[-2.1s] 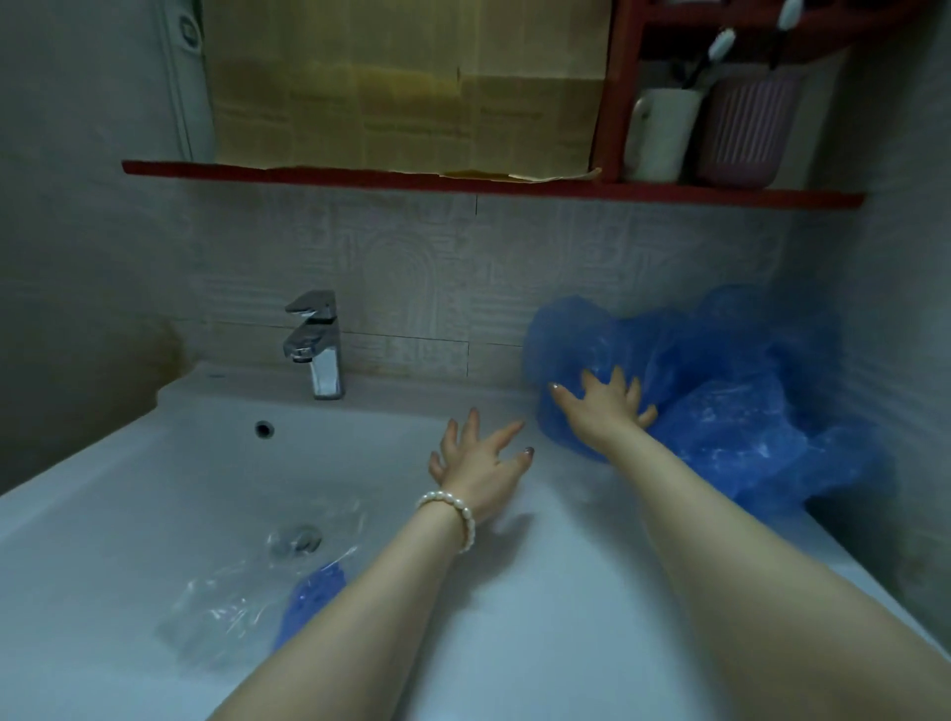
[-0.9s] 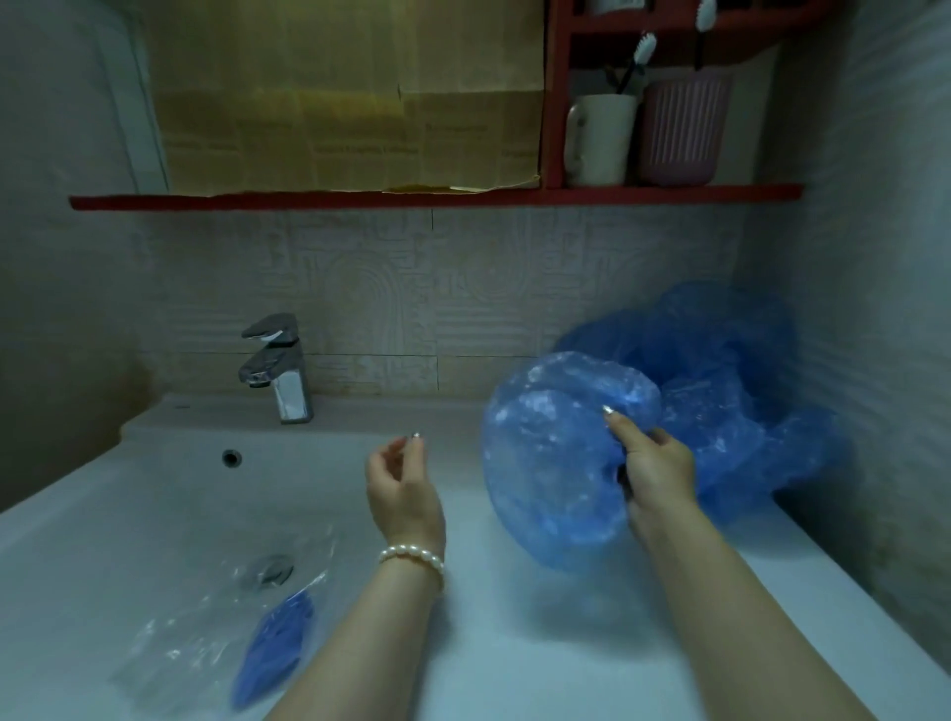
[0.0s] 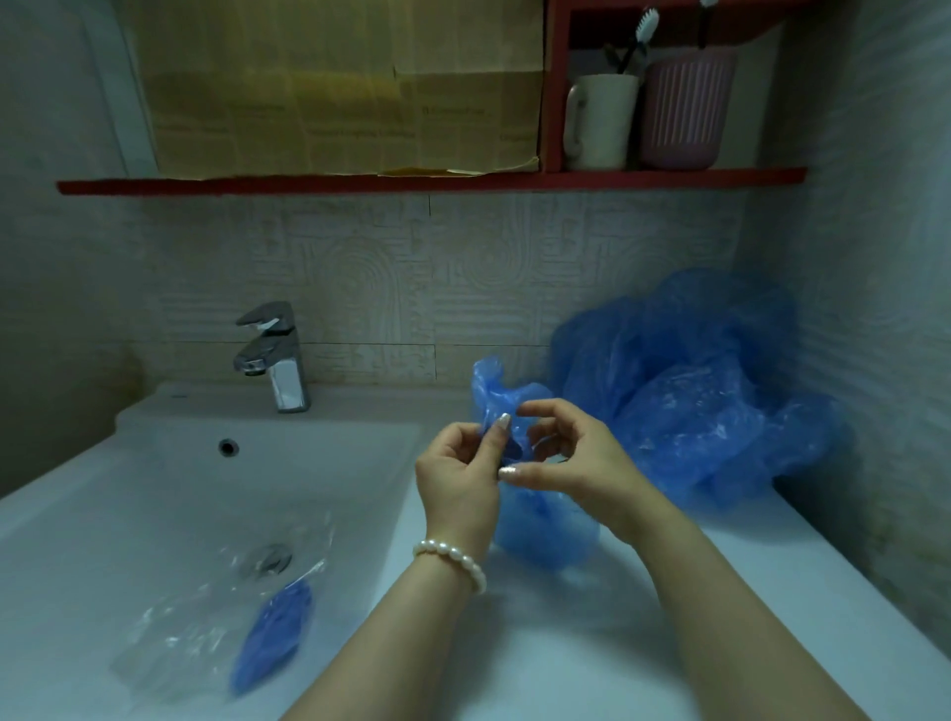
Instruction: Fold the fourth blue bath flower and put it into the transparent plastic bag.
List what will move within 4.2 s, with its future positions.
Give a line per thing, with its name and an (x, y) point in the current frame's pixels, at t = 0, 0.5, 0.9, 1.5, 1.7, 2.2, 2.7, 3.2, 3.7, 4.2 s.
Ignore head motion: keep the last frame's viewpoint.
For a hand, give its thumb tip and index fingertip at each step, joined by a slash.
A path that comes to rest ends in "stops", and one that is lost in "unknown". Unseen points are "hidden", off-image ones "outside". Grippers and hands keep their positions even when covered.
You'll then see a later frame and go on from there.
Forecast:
blue plastic shower cap: (528, 468) (538, 472) (532, 483) (517, 472) (519, 470) (479, 478) (468, 236) (489, 503) (534, 593) (550, 585)
left hand: (504, 419)/(505, 441) (472, 457)/(448, 401) (488, 451)/(488, 452) (473, 437)/(477, 435) (483, 452)/(483, 448) (376, 484)/(380, 477) (328, 340)/(322, 351) (477, 580)/(470, 566) (586, 484)/(562, 486) (595, 658)/(574, 527)
right hand: (501, 476)/(510, 417) (574, 433)/(542, 426) (546, 451)/(512, 448) (542, 479)/(533, 434) (541, 443)/(543, 443) (576, 475)/(582, 464) (593, 295)/(615, 313) (573, 474)/(593, 482) (567, 502)/(575, 517) (561, 499)/(558, 501)

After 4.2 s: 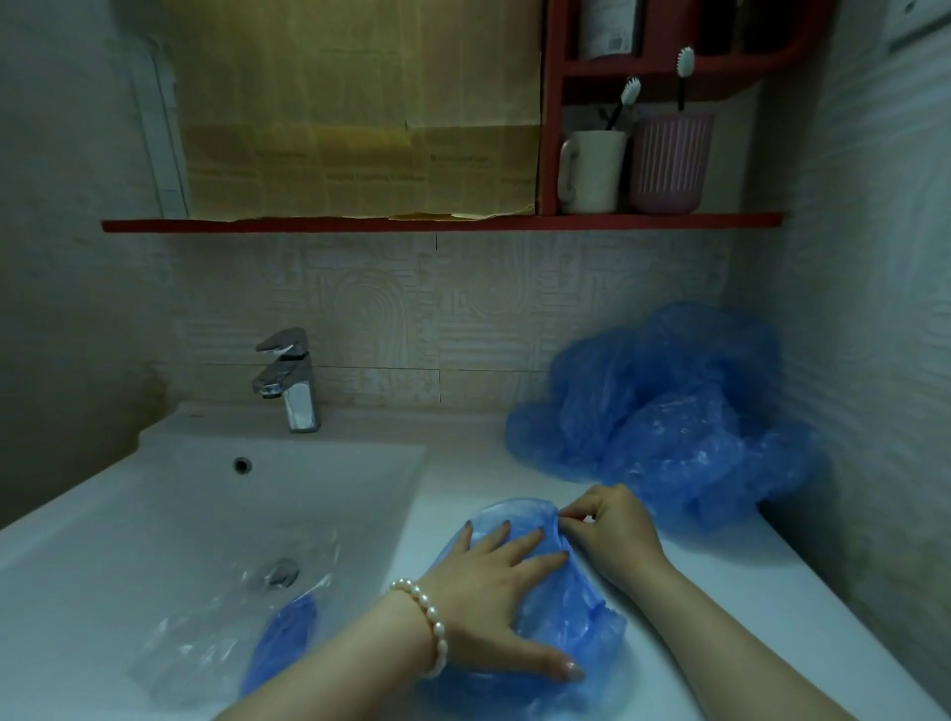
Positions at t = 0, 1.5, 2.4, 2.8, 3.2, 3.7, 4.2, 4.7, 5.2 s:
blue plastic shower cap: (542, 602) (515, 569) (485, 576) (489, 586) (485, 573) (495, 586) (490, 574) (510, 597) (510, 541)
left hand: (578, 668)/(565, 547) (512, 686)/(514, 549) (452, 531)/(455, 525) (489, 540)/(481, 539) (418, 477)/(412, 488) (483, 531)/(480, 533) (421, 449)/(432, 442) (520, 630)/(534, 533) (505, 586)/(479, 579)
right hand: (554, 520)/(551, 522) (572, 526)/(536, 511) (554, 641)/(561, 626) (551, 646)/(552, 632) (553, 649)/(565, 641) (554, 649)/(559, 639) (551, 654)/(567, 643) (570, 661)/(540, 630) (541, 519)/(538, 545)

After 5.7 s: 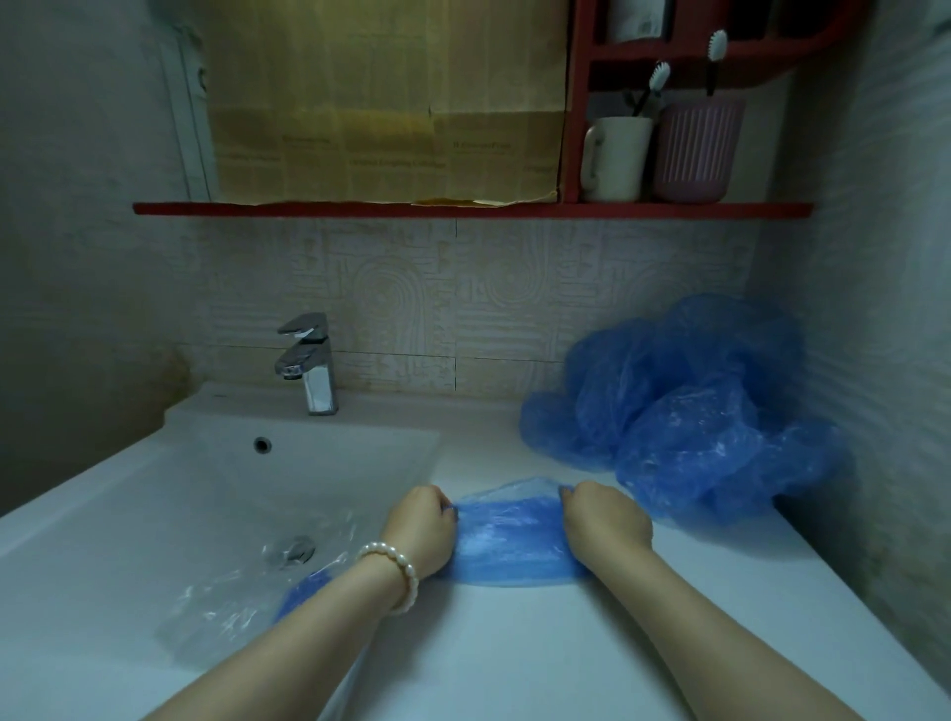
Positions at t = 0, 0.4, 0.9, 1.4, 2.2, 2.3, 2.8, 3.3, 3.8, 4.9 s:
blue plastic shower cap: (510, 535) (503, 545) (533, 502) (523, 538) (517, 539) (528, 539) (529, 542) (532, 547) (517, 577) (510, 536)
left hand: (447, 499)/(447, 508) (478, 468)/(457, 501) (521, 490)/(502, 490) (505, 577)/(491, 582) (477, 540)/(470, 492) (510, 520)/(490, 475) (489, 533)/(511, 506) (493, 535)/(513, 535) (494, 584)/(508, 586) (524, 572)/(516, 507)
right hand: (573, 476)/(578, 489) (581, 493)/(575, 493) (564, 469)/(585, 443) (562, 563)/(558, 558) (560, 539)/(570, 493) (560, 540)/(552, 479) (573, 545)/(530, 517) (561, 535)/(552, 537) (546, 522)/(529, 509) (527, 613)/(518, 580)

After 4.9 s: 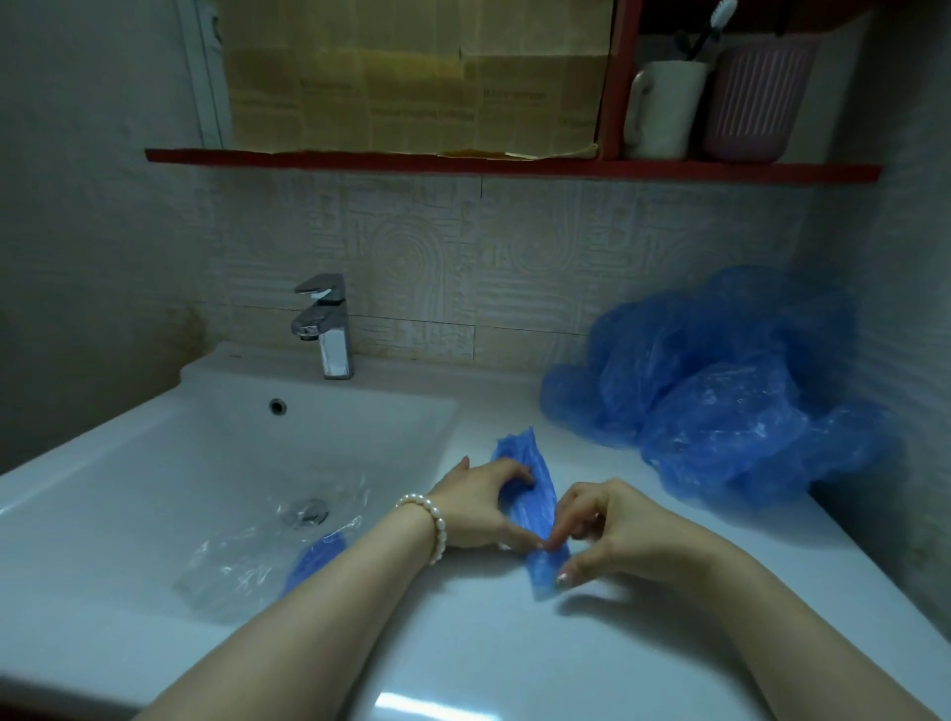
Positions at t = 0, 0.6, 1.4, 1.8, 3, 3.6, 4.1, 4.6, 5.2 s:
blue plastic shower cap: (532, 508) (533, 505) (539, 504) (540, 505) (539, 494) (541, 489) (539, 483) stops
left hand: (545, 545)/(536, 480) (539, 542)/(522, 558) (534, 512)/(538, 484) (542, 513)/(548, 488) (542, 551)/(519, 560) (548, 536)/(547, 545) (559, 561)/(543, 550) (554, 536)/(537, 524) (548, 515)/(531, 534)
right hand: (550, 587)/(541, 553) (552, 550)/(558, 565) (556, 553)/(566, 569) (557, 554)/(566, 566) (544, 552)/(554, 548) (551, 552)/(553, 531) (544, 522)/(559, 539) (547, 519)/(562, 539) (538, 532)/(546, 527)

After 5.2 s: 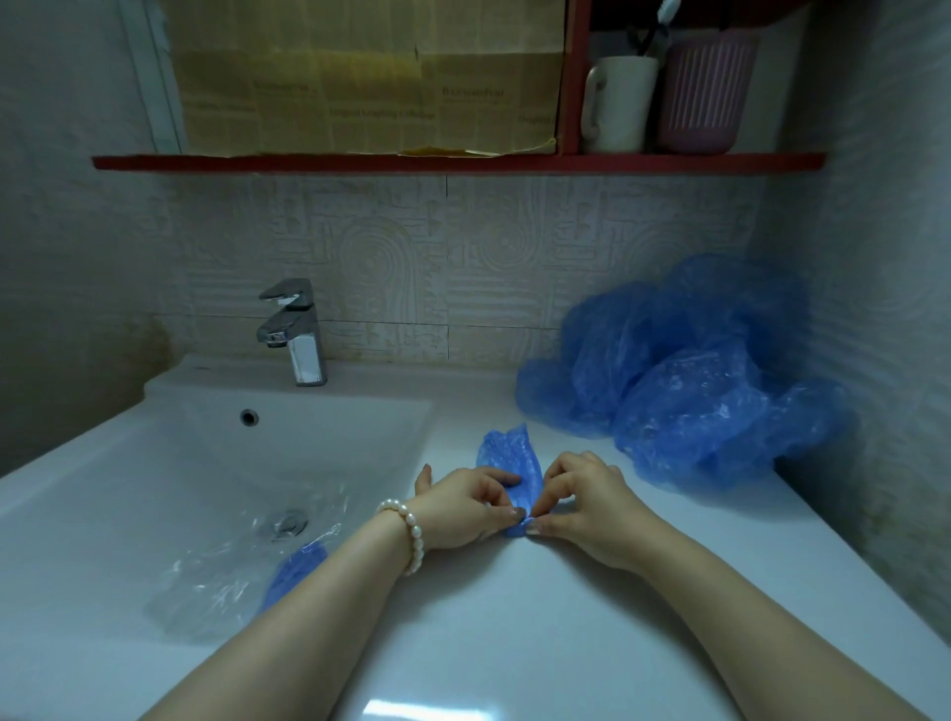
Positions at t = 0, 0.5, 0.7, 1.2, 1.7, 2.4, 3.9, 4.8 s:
blue plastic shower cap: (513, 476) (513, 475) (513, 477) (513, 472) (516, 474) (520, 477) (515, 489) (518, 503)
left hand: (525, 508)/(509, 529) (536, 520)/(519, 526) (520, 506)/(513, 524) (527, 504)/(510, 516) (538, 524)/(516, 518) (528, 510)/(513, 514) (513, 494)/(512, 496) (533, 513)/(514, 510)
right hand: (515, 525)/(523, 520) (524, 498)/(536, 516) (521, 521)/(528, 513) (527, 492)/(529, 498) (527, 494)/(529, 509) (530, 490)/(534, 504) (516, 520)/(521, 506) (525, 489)/(534, 513)

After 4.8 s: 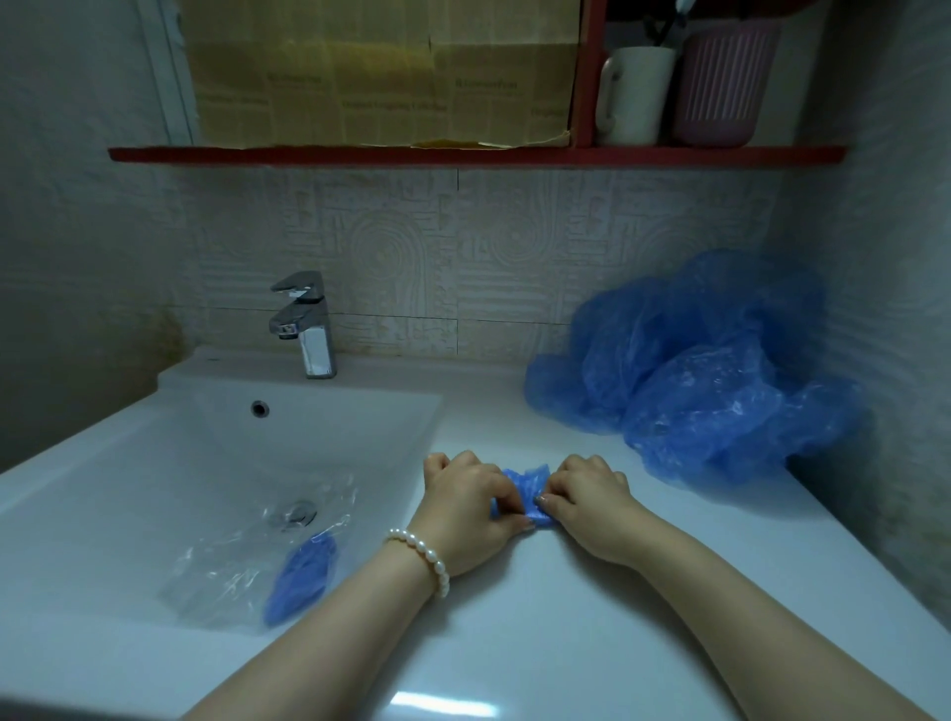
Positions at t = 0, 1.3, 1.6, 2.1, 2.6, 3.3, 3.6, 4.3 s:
blue plastic shower cap: (528, 497) (530, 510) (519, 509) (490, 464) (320, 449) (291, 455) (332, 449) (335, 471)
transparent plastic bag with folded blue caps: (260, 560) (260, 560) (260, 560) (260, 560) (260, 560) (260, 560) (260, 560) (283, 548)
left hand: (542, 506)/(523, 503) (517, 486)/(511, 496) (539, 505)/(531, 494) (501, 465)/(488, 499) (336, 446)/(357, 453) (297, 451)/(309, 468) (304, 503)/(301, 502) (265, 499)/(264, 488)
right hand: (534, 483)/(543, 507) (519, 508)/(527, 499) (526, 498)/(539, 511) (485, 434)/(497, 468) (327, 428)/(325, 449) (287, 434)/(289, 442) (325, 427)/(334, 442) (328, 450)/(340, 464)

